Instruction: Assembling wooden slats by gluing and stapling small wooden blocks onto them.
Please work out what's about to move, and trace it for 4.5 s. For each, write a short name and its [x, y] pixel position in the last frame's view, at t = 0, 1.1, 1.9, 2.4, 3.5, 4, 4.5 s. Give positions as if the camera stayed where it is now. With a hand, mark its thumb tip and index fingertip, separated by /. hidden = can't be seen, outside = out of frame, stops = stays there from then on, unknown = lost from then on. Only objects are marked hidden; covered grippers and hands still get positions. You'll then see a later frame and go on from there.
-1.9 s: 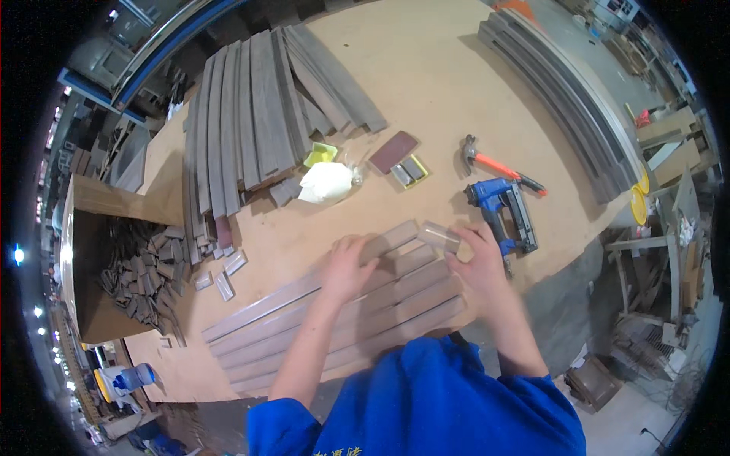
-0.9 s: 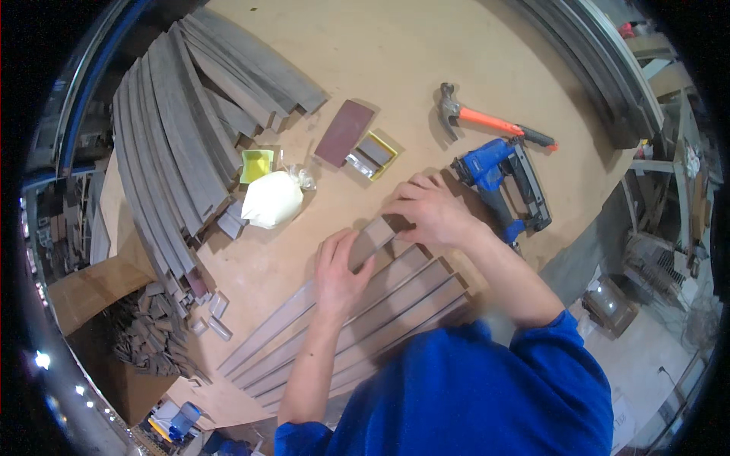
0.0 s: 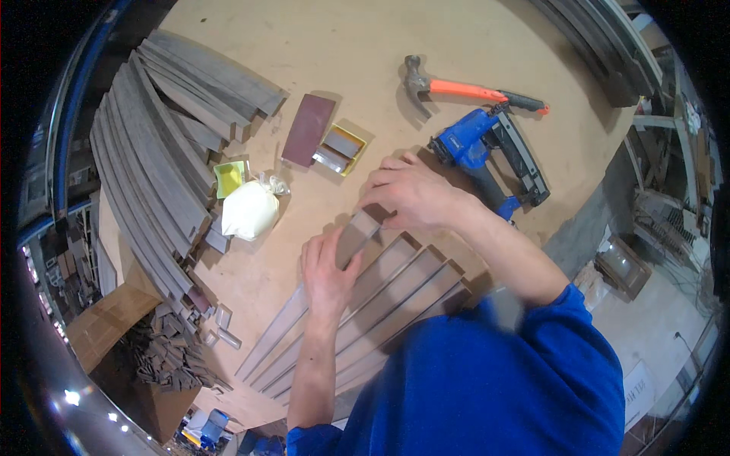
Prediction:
small wooden block: [229, 339] [229, 339] [229, 339] [221, 332] [368, 303] [395, 310] [404, 330]
long curved wooden slat: [297, 304] [297, 298] [299, 289] stops
left hand: [356, 254]/[340, 229] [360, 248]/[339, 223] [272, 278]/[253, 273] [233, 329]/[230, 332] [383, 311]/[358, 288] [340, 311]/[361, 285] [359, 311]/[370, 290]
right hand: [391, 228]/[367, 208] [393, 228]/[374, 206] [447, 220]/[438, 203] [446, 226]/[440, 208] [393, 317]/[375, 292] [427, 303]/[384, 290] [434, 308]/[389, 327]

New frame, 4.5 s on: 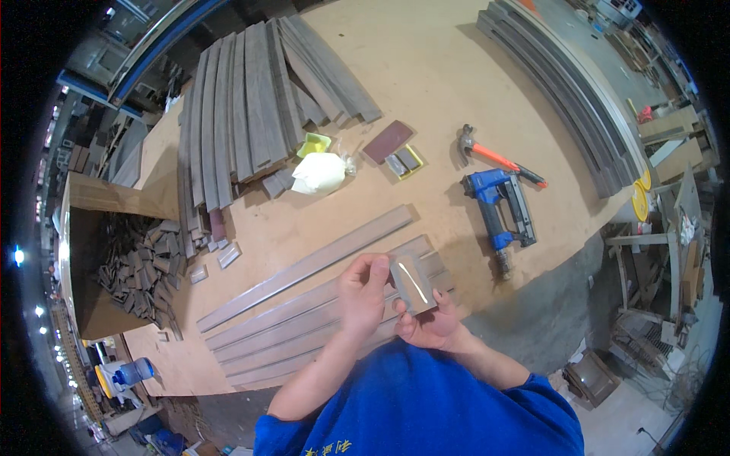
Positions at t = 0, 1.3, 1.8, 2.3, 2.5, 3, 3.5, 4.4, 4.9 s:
small wooden block: [413, 284] [406, 275] [455, 234] [416, 247] [417, 244] [421, 243] [421, 242] [432, 239] hidden
long curved wooden slat: [317, 296] [317, 296] [318, 298] [310, 299] [313, 298] [319, 294] [323, 290] [310, 291] [297, 303]
left hand: [382, 259]/[392, 255] [405, 291]/[382, 237] [399, 271]/[400, 249] [382, 277]/[378, 249] [387, 275]/[385, 248] [394, 271]/[392, 246] [394, 271]/[391, 244] [412, 266]/[405, 239] [235, 265]/[217, 250]
right hand: [437, 284]/[398, 285] [419, 301]/[418, 271] [467, 256]/[474, 232] [430, 257]/[417, 237] [426, 256]/[416, 235] [426, 260]/[414, 239] [425, 259]/[415, 239] [444, 253]/[435, 227] [452, 254]/[448, 235]

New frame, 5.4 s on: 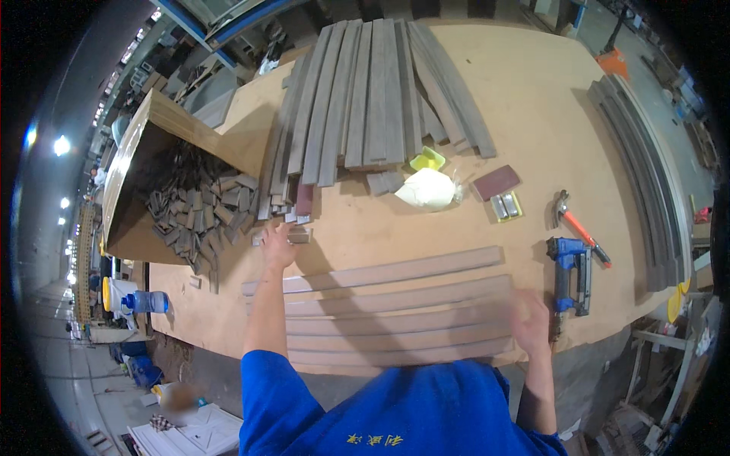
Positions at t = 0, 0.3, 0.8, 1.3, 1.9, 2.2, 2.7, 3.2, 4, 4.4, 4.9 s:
small wooden block: [297, 237] [321, 249] [463, 313] [475, 316] [474, 324] [521, 307] [537, 308] [529, 302] [532, 301] stops
long curved wooden slat: [381, 302] [381, 302] [381, 302] [381, 302] [381, 302] [381, 302] [381, 302] [411, 304] [411, 296] stops
left hand: [297, 248]/[289, 224] [318, 263]/[313, 241] [445, 310]/[448, 278] [444, 298]/[452, 289] [445, 298]/[450, 307] [460, 307]/[455, 301] [467, 326]/[472, 304] [468, 300]/[475, 272] [460, 272]/[468, 240] [460, 267]/[472, 234] [470, 284]/[480, 257]
right hand: [511, 310]/[513, 293] [504, 314]/[509, 296] [459, 327]/[466, 299] [467, 330]/[479, 306] [469, 336]/[477, 311] [512, 321]/[526, 301] [521, 321]/[533, 303] stops

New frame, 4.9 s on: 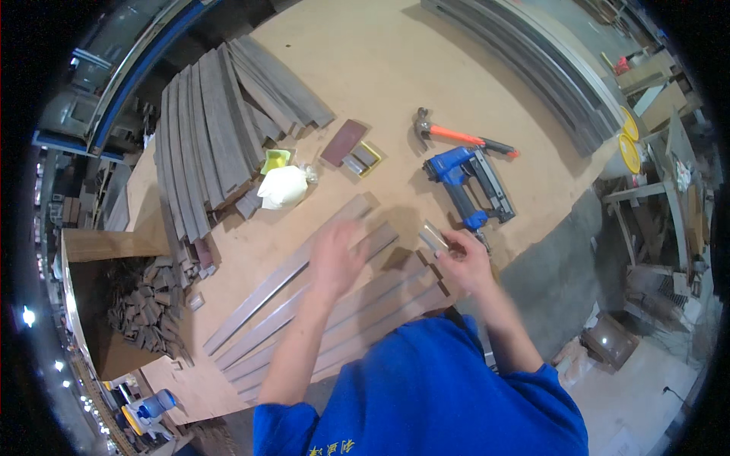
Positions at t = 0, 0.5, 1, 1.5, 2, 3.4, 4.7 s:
small wooden block: [433, 238] [431, 241] [403, 257] [408, 253] [405, 254] [404, 255] hidden
small wooden block: [195, 302] [195, 302] [195, 302] [195, 302] [195, 302] [195, 302] [256, 326]
long curved wooden slat: [333, 311] [319, 313] [308, 322] [315, 317] [314, 316] [313, 319] [313, 311]
left hand: [364, 250]/[358, 222] [390, 282]/[381, 259] [372, 291]/[361, 270] [380, 283]/[371, 261] [381, 286]/[370, 264] [381, 285]/[370, 261] [269, 334]/[260, 311]
right hand: [438, 254]/[443, 231] [438, 258]/[440, 238] [414, 268]/[399, 247] [415, 267]/[399, 248] [415, 268]/[400, 248] [413, 281]/[405, 260] [311, 327]/[297, 303]

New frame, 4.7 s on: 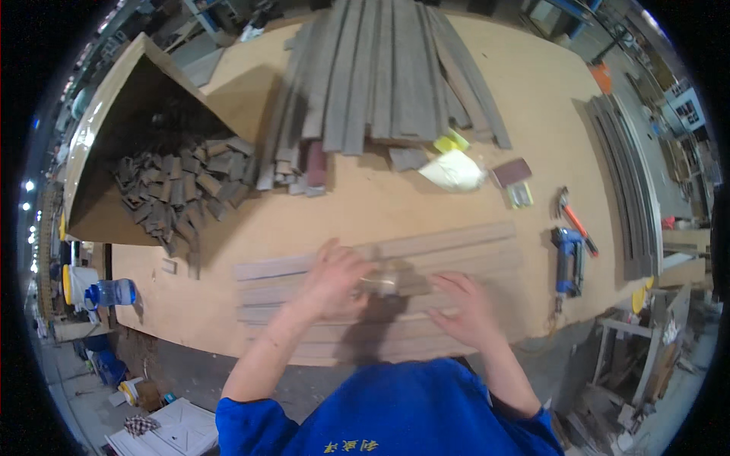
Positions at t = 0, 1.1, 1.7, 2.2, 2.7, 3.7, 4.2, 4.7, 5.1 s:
small wooden block: [379, 283] [539, 334] [563, 304] [558, 310] [527, 315] stops
long curved wooden slat: [386, 328] [386, 328] [402, 321] [401, 314] [386, 319] [395, 317] [392, 317] [390, 314] [389, 311]
left hand: [361, 294]/[367, 266] [503, 319]/[504, 314] [487, 324]/[490, 306] [491, 315]/[496, 295] [472, 329]/[474, 307] [484, 319]/[486, 298] stops
right hand: [432, 309]/[435, 281] [517, 342]/[529, 321] [546, 316]/[556, 298] [541, 321]/[551, 303] [514, 315]/[513, 296] [505, 316]/[504, 296] [504, 317]/[505, 297] [512, 324]/[518, 302] [511, 322]/[518, 300]

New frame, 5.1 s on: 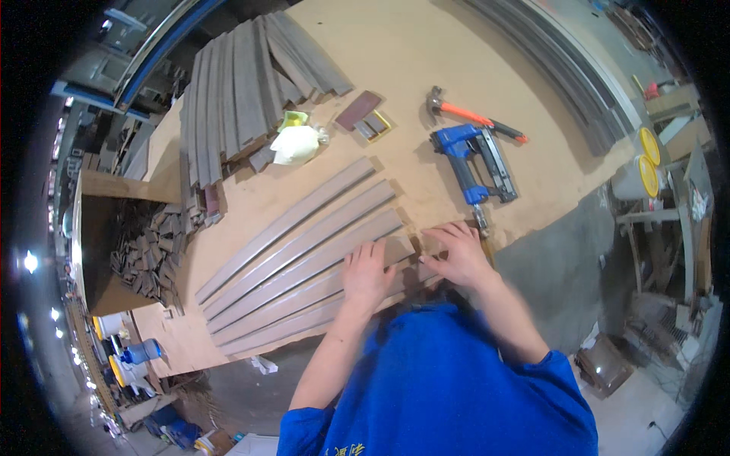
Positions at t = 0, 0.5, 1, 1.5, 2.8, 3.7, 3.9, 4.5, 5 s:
long curved wooden slat: [281, 226] [281, 226] [281, 226] [281, 226] [278, 236] [295, 242] stops
long curved wooden slat: [314, 291] [310, 294] [333, 305] stops
blue pneumatic staple gun: [473, 161] [473, 161] [473, 161] [473, 161] [473, 161] [440, 155] [393, 154] [387, 155] [394, 166]
left hand: [392, 267]/[382, 242] [404, 264]/[392, 237] [245, 306]/[232, 302] [232, 320]/[216, 307] [345, 204]/[336, 183] [357, 203]/[347, 179] stops
right hand: [425, 263]/[426, 234] [439, 248]/[437, 226] [451, 209]/[451, 191] [406, 205]/[411, 189] [372, 199]/[376, 183] [441, 160]/[432, 129] [383, 165]/[378, 143] [376, 165]/[375, 145] [384, 179]/[381, 157]

